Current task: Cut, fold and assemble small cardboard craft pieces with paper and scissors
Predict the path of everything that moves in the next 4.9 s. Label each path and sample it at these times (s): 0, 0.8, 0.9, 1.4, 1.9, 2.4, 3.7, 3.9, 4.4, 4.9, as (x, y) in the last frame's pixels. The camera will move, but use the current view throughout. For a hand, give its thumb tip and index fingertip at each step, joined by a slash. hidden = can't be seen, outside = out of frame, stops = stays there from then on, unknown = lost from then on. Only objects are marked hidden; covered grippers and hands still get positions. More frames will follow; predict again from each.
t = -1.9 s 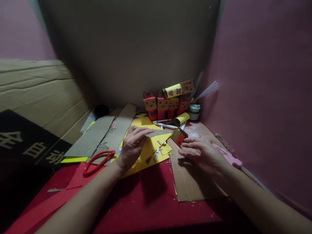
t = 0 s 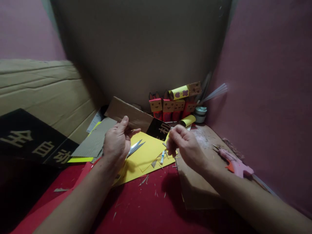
cardboard strip with black printed end: (138, 119) (165, 143) (169, 146) (170, 140) (154, 127) (153, 126) (148, 151) (151, 160) (152, 171) (155, 179)
folded cardboard piece with red label: (191, 136) (191, 136) (191, 136) (191, 136) (187, 139) (184, 139) (182, 135) (174, 148) (171, 148) (169, 148)
left hand: (129, 117)/(128, 122) (160, 143)/(165, 138) (163, 150)/(172, 145) (166, 153)/(174, 151) (147, 141)/(161, 130) (144, 139)/(157, 132) (150, 130)/(147, 122) (154, 131)/(153, 125) (160, 135)/(161, 133) (162, 136)/(162, 135)
right hand: (168, 130)/(171, 139) (171, 132)/(165, 133) (169, 136)/(167, 132) (173, 144)/(170, 132) (195, 138)/(187, 125) (185, 143)/(184, 142) (190, 123)/(186, 124) (176, 129)/(172, 130) (172, 131)/(170, 135) (168, 133)/(168, 137)

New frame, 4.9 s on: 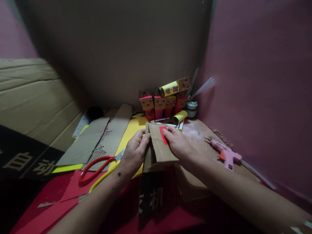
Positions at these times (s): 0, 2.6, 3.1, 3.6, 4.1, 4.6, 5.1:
cardboard strip with black printed end: (151, 177) (129, 154) (170, 171) (170, 175) (172, 174) (174, 187) (175, 189)
folded cardboard piece with red label: (162, 145) (179, 146) (171, 135) (167, 142) (171, 141) (179, 148) (182, 153)
left hand: (155, 134)/(155, 132) (135, 172)/(138, 160) (177, 149)/(176, 143) (168, 138)/(169, 138) (169, 139)/(169, 132) (175, 142)/(175, 138) (172, 148)/(172, 138)
right hand: (161, 129)/(161, 134) (178, 128)/(180, 127) (174, 118)/(176, 120) (171, 124)/(173, 123) (177, 120)/(170, 122) (185, 121)/(181, 113) (188, 131)/(182, 111)

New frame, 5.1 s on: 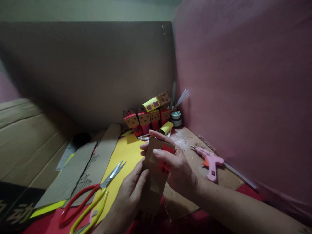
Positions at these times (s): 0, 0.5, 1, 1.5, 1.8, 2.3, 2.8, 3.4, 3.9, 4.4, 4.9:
cardboard strip with black printed end: (148, 216) (142, 222) (141, 225) (139, 219) (138, 223) (134, 225) (131, 223) (128, 226) (129, 226) (131, 227) (134, 226)
folded cardboard piece with red label: (156, 174) (154, 179) (152, 181) (146, 175) (146, 176) (144, 177) (141, 178) (140, 179) (141, 180) (141, 182) (143, 182)
left hand: (150, 169)/(153, 156) (150, 169)/(155, 161) (148, 170)/(152, 160) (138, 174)/(142, 163) (139, 175)/(142, 168) (136, 177)/(134, 159) (134, 177)/(132, 167) (140, 156)/(136, 154) (143, 151)/(139, 155) (139, 150)/(137, 159) (139, 151)/(137, 157)
right hand: (155, 153)/(151, 133) (151, 153)/(155, 143) (150, 147)/(153, 143) (161, 147)/(159, 144) (161, 147)/(160, 146) (159, 148)/(160, 147) (155, 147)/(157, 145) (154, 147)/(156, 145) (156, 147)/(157, 146) (156, 148)/(157, 146) (156, 147)/(155, 142)

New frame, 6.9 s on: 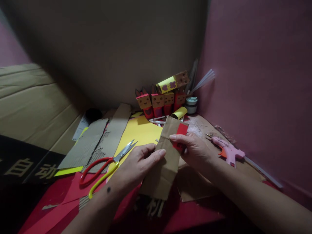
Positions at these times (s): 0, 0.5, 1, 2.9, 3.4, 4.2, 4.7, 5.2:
cardboard strip with black printed end: (150, 206) (149, 201) (149, 203) (154, 154) (155, 150) (156, 118) (154, 122) (157, 123)
folded cardboard piece with red label: (163, 159) (164, 158) (163, 159) (184, 133) (191, 139) (200, 124) (196, 126) (195, 129)
scissors with red and yellow handles: (110, 165) (110, 165) (110, 165) (110, 165) (112, 164) (139, 176) (155, 167) (159, 166)
left hand: (167, 150)/(164, 161) (167, 155)/(166, 162) (166, 155)/(165, 163) (126, 162)/(125, 163) (107, 178)/(112, 166) (147, 174)/(147, 178) (161, 183)/(161, 164) (158, 164)/(160, 163)
right hand: (169, 136)/(173, 137) (167, 138)/(167, 135) (166, 139)/(164, 134) (172, 138)/(173, 136) (178, 140)/(180, 137) (186, 120)/(189, 121) (182, 123)/(184, 123) (182, 125)/(184, 125)

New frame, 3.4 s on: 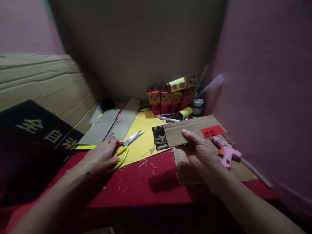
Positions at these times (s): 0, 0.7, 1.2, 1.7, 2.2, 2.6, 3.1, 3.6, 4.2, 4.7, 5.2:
cardboard strip with black printed end: (161, 137) (166, 109) (163, 113) (165, 114) (165, 115) (164, 116) (162, 117) (163, 118) (162, 119) (160, 119) hidden
folded cardboard piece with red label: (193, 131) (203, 118) (199, 120) (198, 123) (196, 123) (196, 124) (194, 124) (194, 125) (193, 125) (190, 125) (186, 126)
scissors with red and yellow handles: (123, 146) (146, 157) (160, 150) (163, 151) (164, 151) (163, 151) (163, 151) (163, 151) (163, 148) (161, 148) (149, 152)
left hand: (117, 156)/(123, 147) (152, 156)/(151, 161) (163, 163)/(164, 150) (162, 149)/(164, 151) (157, 158)/(160, 147) (155, 159)/(159, 153) (157, 160)/(160, 157) (158, 155)/(163, 155) (158, 155)/(161, 153) (159, 154)/(162, 157) (153, 155)/(154, 153)
right hand: (182, 131)/(183, 129) (191, 113)/(194, 115) (187, 116)/(189, 117) (187, 119)/(189, 119) (186, 120)/(189, 119) (184, 120)/(187, 118) (183, 120)/(186, 117) (182, 120)/(185, 119) (181, 120)/(182, 120) (180, 121)/(181, 119) (177, 123)/(179, 119)

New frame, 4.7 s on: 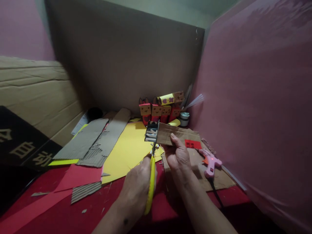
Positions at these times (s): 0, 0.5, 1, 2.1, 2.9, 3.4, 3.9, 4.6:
folded cardboard piece with red label: (179, 137) (175, 138) (171, 140) (170, 145) (162, 147) (157, 151) (157, 151) (156, 154)
scissors with red and yellow handles: (153, 160) (141, 165) (134, 143) (108, 155) stops
left hand: (150, 167)/(153, 170) (144, 168)/(145, 166) (154, 148)/(144, 138) (108, 157)/(108, 154) (163, 146)/(160, 150) (161, 147)/(158, 150) (156, 140)/(159, 149) (154, 142)/(155, 141)
right hand: (170, 133)/(171, 131) (168, 135)/(170, 132) (165, 138)/(167, 137) (163, 152)/(163, 150) (158, 153)/(153, 143) (161, 144)/(157, 146) (160, 146)/(158, 149) (160, 147)/(156, 149)

